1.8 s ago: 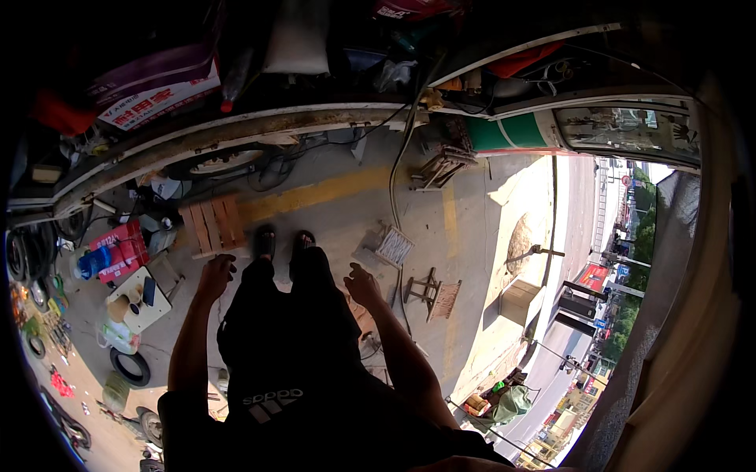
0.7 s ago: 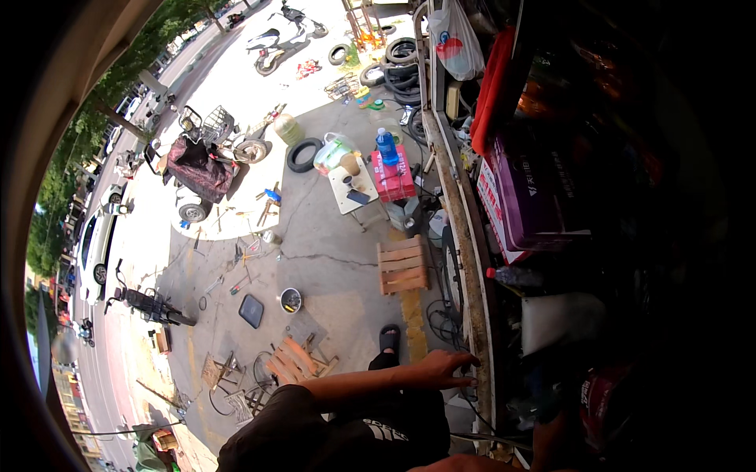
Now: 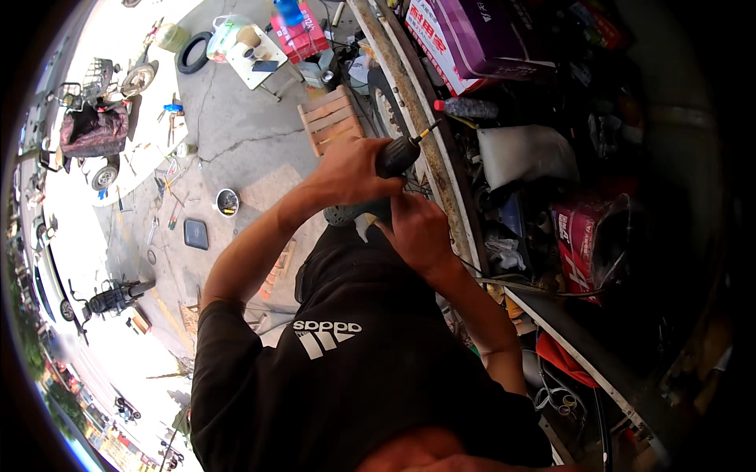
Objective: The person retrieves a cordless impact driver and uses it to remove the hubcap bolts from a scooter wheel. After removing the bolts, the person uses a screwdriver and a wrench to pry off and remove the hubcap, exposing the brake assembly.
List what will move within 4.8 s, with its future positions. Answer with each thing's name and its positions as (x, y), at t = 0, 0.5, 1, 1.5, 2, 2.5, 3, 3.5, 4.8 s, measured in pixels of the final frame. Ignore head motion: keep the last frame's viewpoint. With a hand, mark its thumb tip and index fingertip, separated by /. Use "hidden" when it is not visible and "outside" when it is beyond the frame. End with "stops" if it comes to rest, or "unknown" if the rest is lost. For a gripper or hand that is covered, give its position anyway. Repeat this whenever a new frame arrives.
teal cordless drill: (372, 189) (320, 206) (306, 206) (301, 207) (299, 203) (321, 181) (325, 159) (320, 159) (360, 128)
gold-colored screwdriver bit: (428, 130) hidden hidden hidden hidden hidden hidden hidden outside
left hand: (400, 186)/(387, 164) (347, 211)/(343, 204) (333, 208)/(330, 209) (317, 196)/(312, 192) (325, 191)/(315, 189) (352, 168)/(337, 163) (363, 151)/(352, 142) (357, 152)/(351, 151) (356, 121)/(343, 117)
right hand: (383, 225)/(393, 200) (354, 232)/(357, 225) (340, 221)/(348, 211) (325, 197)/(328, 182) (336, 185)/(334, 167) (360, 161)/(365, 143) (377, 161)/(383, 143) (372, 180)/(372, 169) (606, 2)/outside

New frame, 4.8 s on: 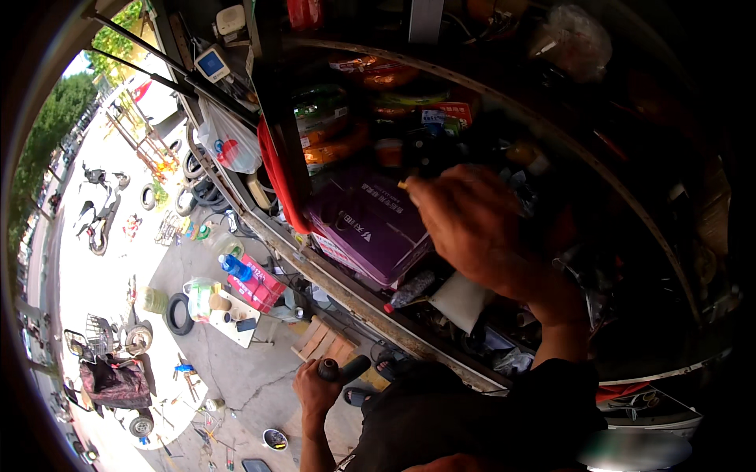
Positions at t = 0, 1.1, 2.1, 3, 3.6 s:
teal cordless drill: (345, 373) (369, 412) (352, 420) (350, 412) (351, 419)
dark steel bit: hidden hidden (336, 365) (329, 384) (327, 392)
left hand: (339, 371)/(329, 370) (344, 408)/(338, 391) (357, 415)/(347, 404) (328, 407)/(340, 379) (319, 407)/(336, 380)
right hand: (421, 205)/(422, 196) (348, 391)/(351, 401) (333, 370)/(333, 366) (330, 383)/(318, 381) (325, 385)/(322, 390)

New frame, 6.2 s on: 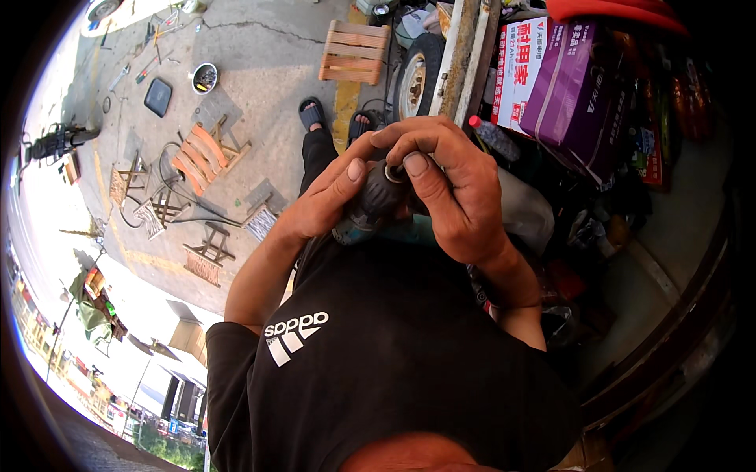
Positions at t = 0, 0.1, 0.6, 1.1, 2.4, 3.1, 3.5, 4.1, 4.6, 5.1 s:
teal cordless drill: (373, 215) (378, 211) (373, 212) (378, 207) (387, 192) (379, 173) (374, 170) (244, 120) (192, 105) (167, 138)
dark steel bit: (399, 169) (398, 166) (399, 165) (401, 161) (417, 159) (380, 202) (363, 186) hidden hidden hidden
left hand: (365, 181)/(395, 132) (366, 188)/(398, 132) (360, 160)/(395, 129) (371, 182)/(401, 130) (404, 217)/(404, 166) (392, 204)/(346, 111) (389, 194)/(334, 108) (316, 142)/(272, 98) (213, 138)/(211, 115) (187, 123)/(187, 132)
right hand: (406, 159)/(400, 158) (406, 156)/(400, 156) (403, 156)/(396, 153) (407, 151)/(398, 151) (400, 201)/(393, 152) (362, 218)/(362, 158) (356, 205)/(360, 154) (297, 131)/(286, 114) (178, 131)/(180, 121) (175, 124)/(178, 123)

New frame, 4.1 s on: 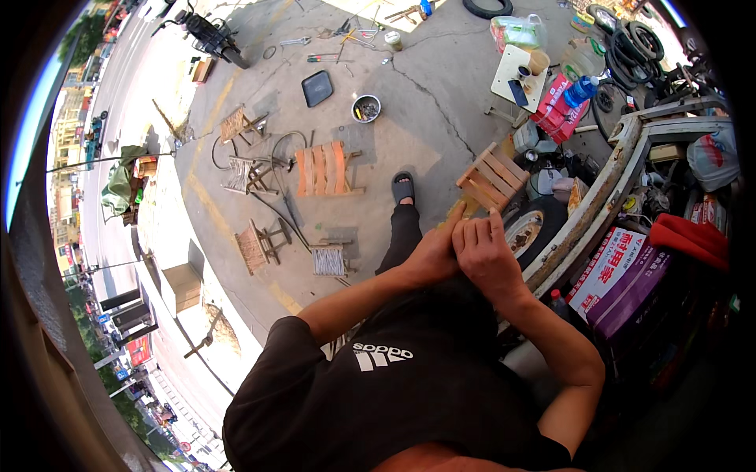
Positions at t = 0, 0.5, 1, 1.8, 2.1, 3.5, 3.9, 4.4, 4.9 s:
teal cordless drill: (443, 206) (394, 149) (332, 141) (326, 34) (323, 16) outside outside outside outside
left hand: (468, 254)/(461, 201) (392, 187)/(399, 168) (359, 147)/(351, 152) (342, 24)/(342, 27) outside/(335, 3) outside outside outside outside
right hand: (466, 241)/(468, 224) (373, 159)/(381, 154) (348, 139)/(352, 141) (317, 20)/(312, 17) (323, 2)/outside outside outside outside outside

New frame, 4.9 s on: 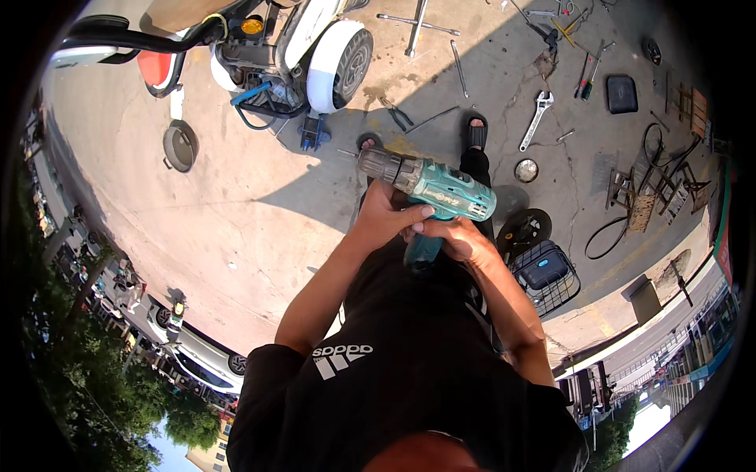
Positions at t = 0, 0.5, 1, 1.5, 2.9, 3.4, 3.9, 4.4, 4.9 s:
teal cordless drill: (439, 192) (411, 157) (421, 121) (391, 80) (381, 74) (378, 71) (395, 77) (411, 84) (405, 87)
dark steel bit: (347, 153) (363, 123) (386, 92) (356, 63) hidden hidden (359, 61) (385, 64) (383, 55)
left hand: (430, 205)/(425, 180) (390, 141)/(400, 144) (396, 106)/(408, 117) (364, 66)/(368, 60) (389, 75)/(380, 68) (388, 74)/(378, 68) (366, 66)/(373, 65) (382, 64)/(386, 61) (396, 71)/(403, 77)
right hand: (418, 223)/(409, 208) (395, 174)/(393, 170) (406, 130)/(405, 126) (381, 94)/(378, 89) (372, 81)/(370, 72) (370, 79)/(367, 70) (386, 87)/(381, 83) (402, 95)/(396, 87) (394, 106)/(391, 91)

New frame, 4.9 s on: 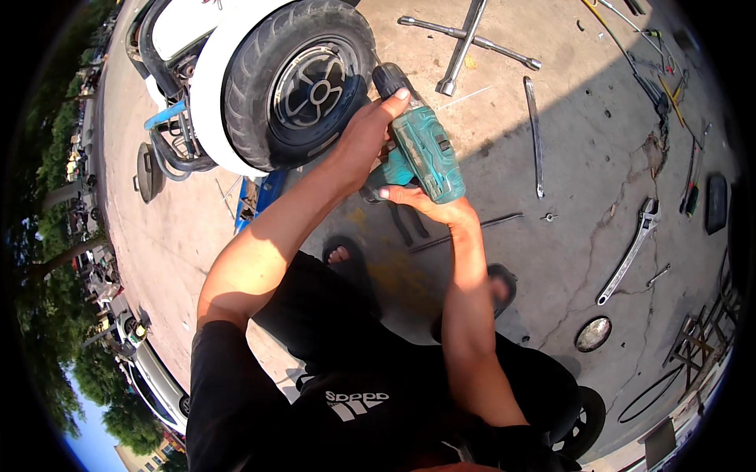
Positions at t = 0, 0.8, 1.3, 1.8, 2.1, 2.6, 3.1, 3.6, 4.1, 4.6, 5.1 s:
teal cordless drill: (419, 144) (387, 162) (375, 153) (387, 150) (388, 170) (380, 230) (360, 201) (355, 218) (404, 143) (375, 111) (375, 109)
dark steel bit: (377, 57) (430, 96) (424, 87) (421, 79) (431, 75) hidden hidden hidden hidden hidden hidden
left hand: (401, 95)/(419, 119) (401, 172)/(408, 162) (399, 152)/(400, 140) (400, 155)/(403, 140) (400, 144)/(418, 151) (420, 226)/(412, 223) (399, 211)/(389, 198) (394, 224)/(387, 210) (366, 62)/(387, 88) (365, 70)/(375, 103) (365, 69)/(363, 108)
right hand: (389, 187)/(390, 153) (420, 151)/(419, 111) (394, 120)/(417, 102) (413, 121)/(411, 94) (444, 108)/(433, 39) (417, 182)/(419, 178) (403, 193)/(405, 188) (407, 208)/(401, 199) (401, 174)/(404, 137) (351, 130)/(351, 126) (352, 123)/(349, 123)

